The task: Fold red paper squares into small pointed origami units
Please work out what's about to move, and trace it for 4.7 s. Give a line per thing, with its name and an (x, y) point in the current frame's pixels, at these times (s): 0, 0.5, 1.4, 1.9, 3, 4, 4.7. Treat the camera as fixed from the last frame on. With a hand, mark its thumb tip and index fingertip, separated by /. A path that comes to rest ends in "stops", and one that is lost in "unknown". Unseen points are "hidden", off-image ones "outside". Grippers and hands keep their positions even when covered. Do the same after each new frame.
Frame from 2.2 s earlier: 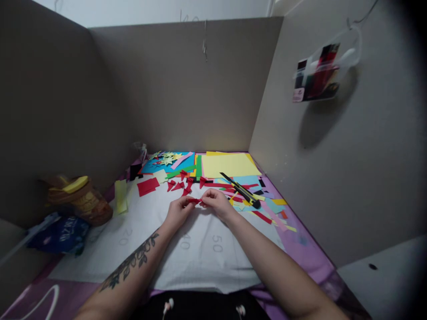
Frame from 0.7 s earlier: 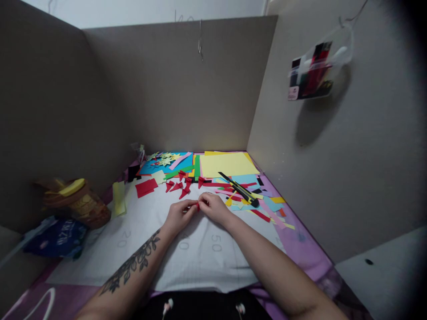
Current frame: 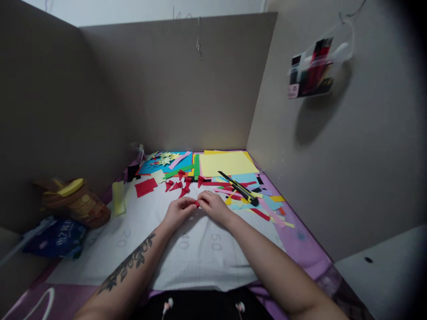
folded red origami unit: (197, 204) (195, 202) (194, 194) (194, 195) (196, 195) (195, 201) (193, 201)
left hand: (197, 205)/(197, 204) (195, 202)/(194, 201) (194, 203)/(195, 202) (195, 203)/(195, 203) (193, 201)/(190, 195) (195, 201)/(196, 201) (193, 205)/(192, 198)

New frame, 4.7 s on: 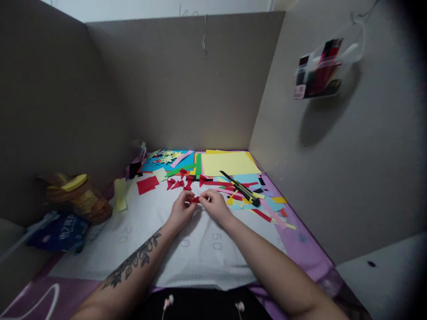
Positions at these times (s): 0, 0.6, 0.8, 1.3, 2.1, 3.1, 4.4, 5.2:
folded red origami unit: (195, 200) (198, 202) (199, 206) (201, 203) (198, 199) (198, 192) (196, 190) hidden
red paper sheet: (147, 185) (147, 185) (147, 185) (147, 185) (147, 185) (147, 185) (153, 182) (183, 187)
left hand: (195, 203)/(194, 197) (196, 201)/(196, 204) (198, 203)/(198, 206) (198, 202)/(198, 206) (196, 198)/(194, 203) (173, 187)/(172, 193) (155, 185)/(152, 188) (176, 186)/(175, 190)
right hand: (202, 199)/(200, 201) (203, 197)/(198, 199) (200, 200)/(198, 202) (203, 196)/(201, 200) (202, 199)/(202, 203) (199, 189)/(200, 190) (199, 188)/(198, 188) (195, 188)/(193, 181)

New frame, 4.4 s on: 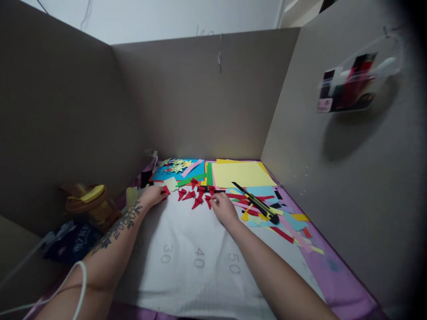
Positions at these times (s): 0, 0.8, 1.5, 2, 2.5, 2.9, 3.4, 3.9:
red paper sheet: (164, 191) (197, 200) (196, 203) (195, 202) (195, 202) (194, 201) (192, 203) (196, 206)
left hand: (167, 195)/(164, 197) (190, 198)/(189, 202) (188, 200)/(187, 203) (188, 201)/(187, 204) (187, 200)/(186, 204) (186, 200)/(184, 201) (186, 200)/(185, 199) (191, 205)/(190, 204)
right hand: (212, 200)/(211, 200) (210, 200)/(207, 193) (202, 211)/(201, 191) (198, 213)/(202, 190) (199, 213)/(202, 189) (200, 212)/(199, 194) (199, 213)/(195, 203) (208, 210)/(196, 208)

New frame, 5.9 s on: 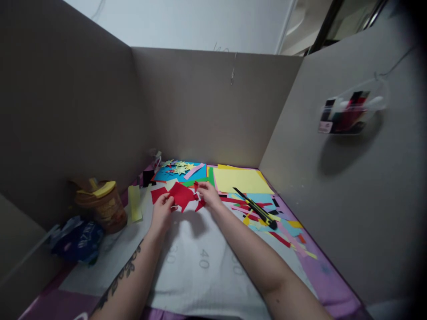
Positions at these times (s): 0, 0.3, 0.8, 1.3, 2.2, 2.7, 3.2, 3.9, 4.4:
red paper sheet: (182, 196) (204, 226) (208, 232) (204, 221) stops
black and yellow utility knife: (257, 209) (252, 203) (239, 206) (235, 227) (239, 225) (239, 226) (240, 229) (238, 230) (236, 231)
left hand: (176, 197)/(173, 196) (195, 216)/(195, 211) (206, 261)/(209, 218) (195, 223)/(194, 202) (209, 242)/(216, 231) (209, 238)/(211, 225) (210, 238)/(210, 224) (196, 221)/(207, 223) (198, 222)/(207, 225)
right hand: (200, 189)/(199, 186) (251, 206)/(254, 202) (248, 215)/(242, 205) (245, 228)/(234, 220) (250, 225)/(239, 219) (248, 227)/(237, 221) (249, 231)/(239, 224) (246, 232)/(236, 226) (243, 233)/(232, 226)

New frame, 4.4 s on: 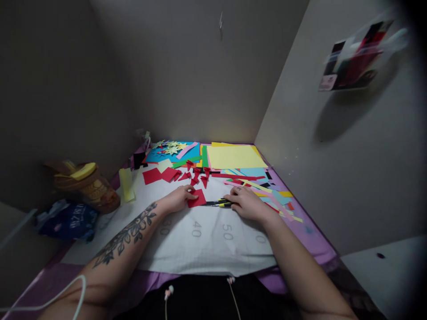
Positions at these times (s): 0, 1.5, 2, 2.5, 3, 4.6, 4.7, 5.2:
red paper sheet: (197, 198) (195, 198) (196, 198) (197, 200) (196, 199) (193, 207) (194, 206) (191, 194)
black and yellow utility knife: (225, 204) (243, 175) (245, 176) (244, 177) (245, 178) (248, 179) stops
left hand: (189, 198)/(198, 201) (189, 195)/(189, 195) (178, 187)/(176, 183) (195, 199)/(194, 190) (193, 200)/(195, 194) unknown
right hand: (233, 205)/(223, 200) (246, 179)/(245, 173) (242, 180)/(242, 174) (240, 182)/(239, 175) (240, 182)/(238, 177) (202, 205)/(197, 197) (202, 204)/(197, 197) (207, 193)/(203, 187)

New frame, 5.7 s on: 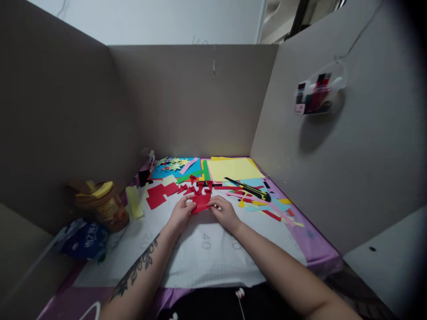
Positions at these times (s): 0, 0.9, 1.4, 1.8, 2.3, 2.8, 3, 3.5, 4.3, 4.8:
right hand: (212, 206)/(208, 207) (207, 203)/(209, 202) (208, 201)/(211, 203) (209, 201)/(212, 203) (209, 201)/(212, 204) (209, 202)/(212, 205) (210, 201)/(213, 204) (209, 203)/(213, 202) (210, 205)/(213, 198) (207, 206)/(214, 191)

